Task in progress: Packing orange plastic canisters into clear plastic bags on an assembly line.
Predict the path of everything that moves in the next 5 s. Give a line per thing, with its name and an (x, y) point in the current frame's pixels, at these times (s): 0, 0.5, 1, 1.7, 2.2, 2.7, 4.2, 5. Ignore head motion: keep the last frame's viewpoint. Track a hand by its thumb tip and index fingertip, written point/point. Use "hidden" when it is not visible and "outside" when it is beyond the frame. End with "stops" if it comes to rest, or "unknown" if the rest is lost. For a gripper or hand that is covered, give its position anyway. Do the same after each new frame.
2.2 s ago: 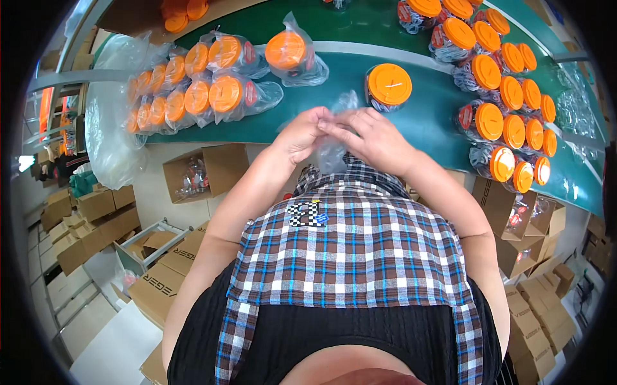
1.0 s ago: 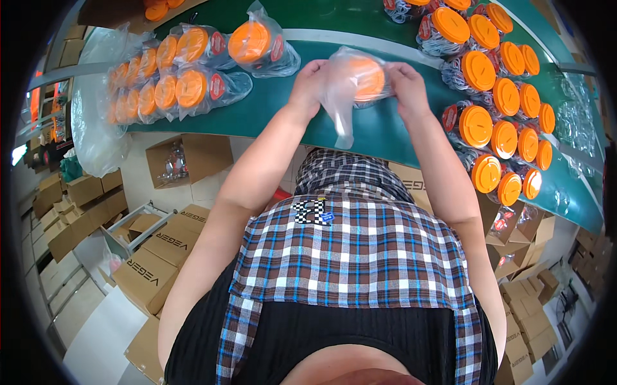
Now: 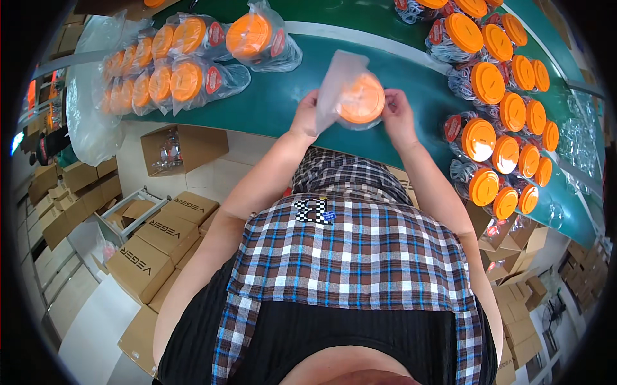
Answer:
orange-lidded canister: (361, 100) (362, 106) (358, 88) (257, 34) (264, 39) stops
clear plastic bag: (347, 90) (365, 104) (355, 80) (260, 29) (272, 42) stops
bagged orange-lidded canister: (257, 39) (257, 39) (257, 39) (235, 42) (220, 42) stops
clear plastic bag: hidden hidden hidden hidden hidden hidden (88, 11) (341, 137)
left hand: (334, 103)/(336, 95) (348, 98)/(347, 80) (343, 108)/(341, 85) (249, 74)/(244, 69) unknown
right hand: (383, 104)/(388, 101) (393, 103)/(387, 89) (356, 111)/(367, 91) (282, 63)/(299, 36) (330, 109)/(335, 93) (332, 139)/(337, 132) unknown

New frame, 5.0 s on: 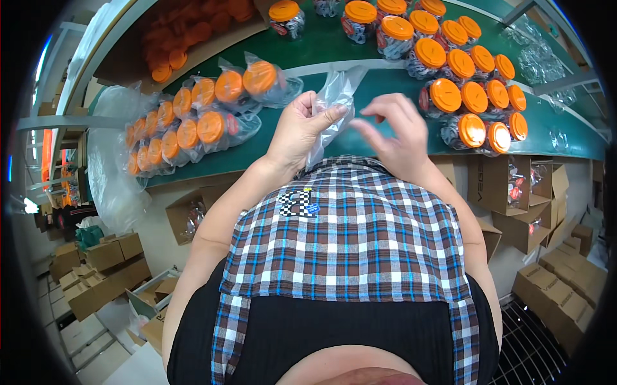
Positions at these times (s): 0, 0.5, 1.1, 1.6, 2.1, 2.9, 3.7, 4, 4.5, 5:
orange-lidded canister: (441, 97) (441, 97) (434, 94) (349, 106) stops
clear plastic bag: (335, 101) (411, 135) (369, 148) (302, 149) (280, 148) (301, 158) (376, 161) (360, 129) (358, 113) (351, 110)
clear plastic bag: hidden hidden hidden hidden hidden hidden hidden (343, 150) (341, 125) (339, 127)
left hand: (337, 109)/(335, 110) (368, 117)/(372, 110) (339, 141)/(341, 145) (296, 134)/(302, 138) (290, 134)/(295, 137) (287, 138)/(283, 141) (347, 200)/(348, 195) (326, 131)/(329, 125) (329, 109)/(331, 112) (326, 120)/(330, 121)
right hand: (363, 117)/(371, 106) (402, 133)/(405, 128) (439, 105)/(436, 75) (342, 117)/(337, 92) (313, 129)/(312, 127) (344, 148)/(335, 142) (403, 126)/(400, 130) (383, 103)/(378, 104) (365, 95)/(364, 99) (362, 103)/(364, 103)

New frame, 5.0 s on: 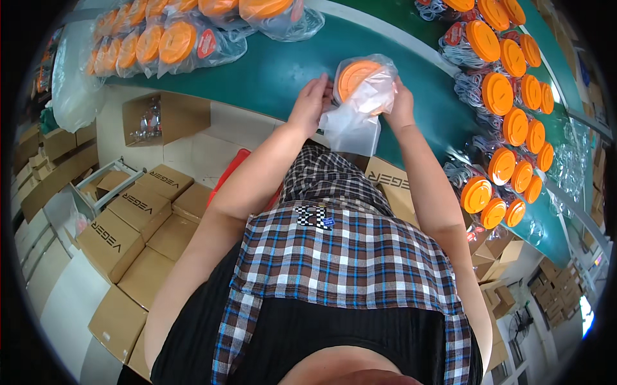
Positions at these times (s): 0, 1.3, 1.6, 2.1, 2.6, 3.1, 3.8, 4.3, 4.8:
orange-lidded canister: (362, 86) (371, 93) (353, 85) (291, 75) (276, 68) stops
clear plastic bag: (366, 96) (370, 94) (349, 83) (281, 69) stops
clear plastic bag: (335, 127) (335, 127) (328, 133) (294, 115) (290, 135) (326, 149) (335, 181) (369, 190) (370, 159)
orange-lidded canister: hidden hidden hidden outside (386, 18) (393, 94) (400, 96) stops
left hand: (328, 83)/(332, 86) (333, 92)/(336, 77) (324, 84)/(329, 70) (271, 83)/(269, 68) (283, 139)/(287, 134) (312, 148)/(315, 142) (294, 149)/(287, 149) (350, 183)/(361, 170) (343, 134)/(349, 132)
right hand: (382, 84)/(384, 84) (394, 92)/(401, 76) (374, 90)/(364, 80) outside (375, 22)/outside (394, 114)/(408, 91) (373, 220)/(370, 219) (414, 155)/(409, 156) (431, 125)/(424, 121)

